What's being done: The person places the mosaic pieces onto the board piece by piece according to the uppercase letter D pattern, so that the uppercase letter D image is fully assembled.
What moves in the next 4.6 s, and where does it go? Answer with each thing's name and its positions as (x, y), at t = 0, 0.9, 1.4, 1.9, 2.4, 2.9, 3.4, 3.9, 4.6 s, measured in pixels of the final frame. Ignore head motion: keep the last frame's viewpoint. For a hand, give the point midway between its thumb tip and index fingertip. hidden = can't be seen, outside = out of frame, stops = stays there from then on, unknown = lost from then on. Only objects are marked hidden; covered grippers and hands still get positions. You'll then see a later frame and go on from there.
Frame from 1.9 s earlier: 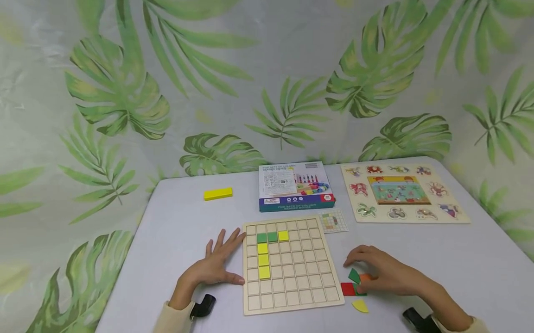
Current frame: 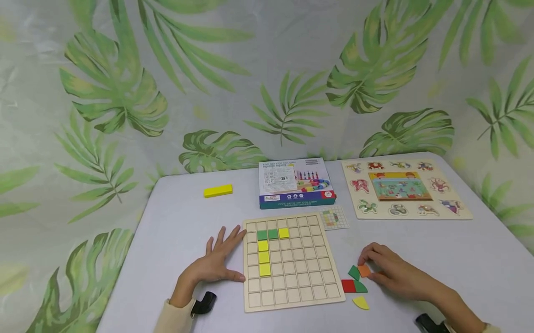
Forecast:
orange square tile: (365, 270) (339, 255) (314, 258) (289, 259) (269, 273) (267, 279) (267, 282) stops
right hand: (364, 270) (338, 256) (315, 259) (290, 261) (271, 274) (269, 279) (270, 282) (268, 283) (274, 280)

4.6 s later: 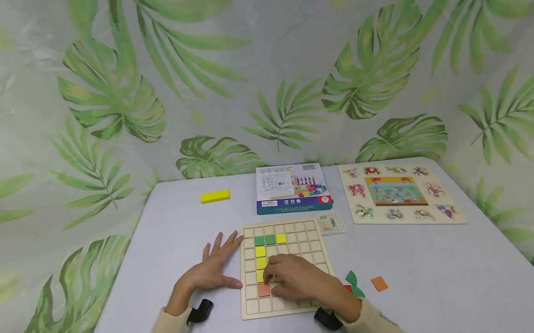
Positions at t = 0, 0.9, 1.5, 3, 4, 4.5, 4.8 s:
orange square tile: (380, 283) (380, 283) (380, 283) (380, 283) (379, 283) (373, 277) (363, 271)
right hand: (272, 286) (319, 276) (343, 276) (373, 284) (374, 285) (367, 279) (357, 272)

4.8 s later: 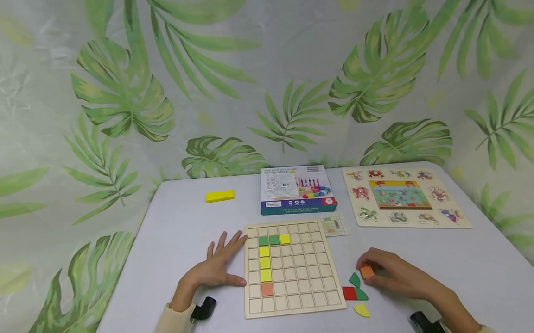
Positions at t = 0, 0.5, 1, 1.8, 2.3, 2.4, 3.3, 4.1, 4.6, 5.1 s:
orange square tile: (367, 272) (340, 268) (316, 266) (286, 274) (284, 279) (284, 280) (283, 282) (280, 288) stops
right hand: (361, 273) (338, 270) (317, 268) (287, 277) (286, 282) (286, 282) (287, 282) (282, 290) (282, 292) (283, 299)

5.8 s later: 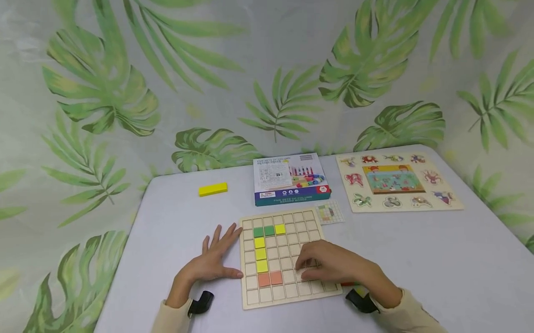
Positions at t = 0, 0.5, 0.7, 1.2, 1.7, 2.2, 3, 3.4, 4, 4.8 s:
yellow quarter-circle tile: (360, 291) (360, 291) (360, 291) (360, 291) (357, 294) (358, 294) (342, 268) (324, 263) (298, 263) (288, 270)
right hand: (301, 273) (333, 271) (344, 275) (356, 292) (356, 298) (358, 295) (341, 268) (322, 262) (299, 262) (290, 270)

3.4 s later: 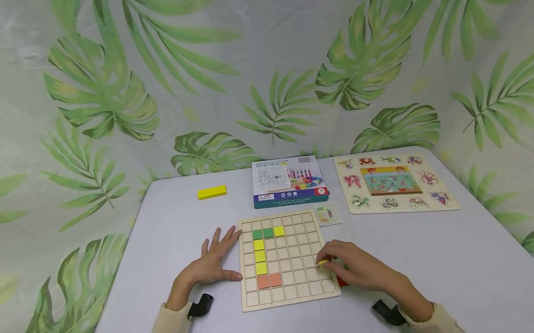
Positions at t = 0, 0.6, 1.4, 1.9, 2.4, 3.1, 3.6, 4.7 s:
yellow quarter-circle tile: (323, 264) (297, 264) (287, 271) (288, 277) stops
right hand: (321, 263) (298, 263) (289, 271) (289, 277) (288, 278) (288, 275) (287, 277) (347, 274)

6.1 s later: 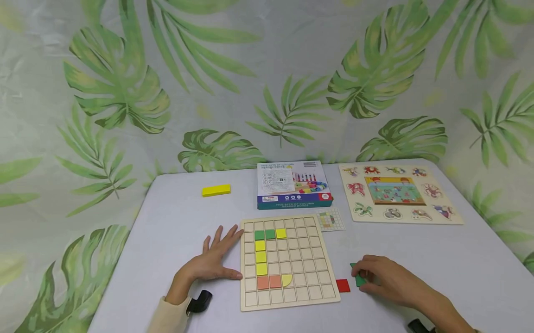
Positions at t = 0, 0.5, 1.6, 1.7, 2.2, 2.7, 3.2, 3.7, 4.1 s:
green quarter-circle tile: (360, 280) (359, 281) (305, 244) (303, 245) (298, 245) (299, 258) (299, 261) (298, 265) (297, 267)
right hand: (356, 283) (355, 283) (302, 245) (300, 244) (298, 246) (298, 258) (298, 259) (298, 263) (298, 265)

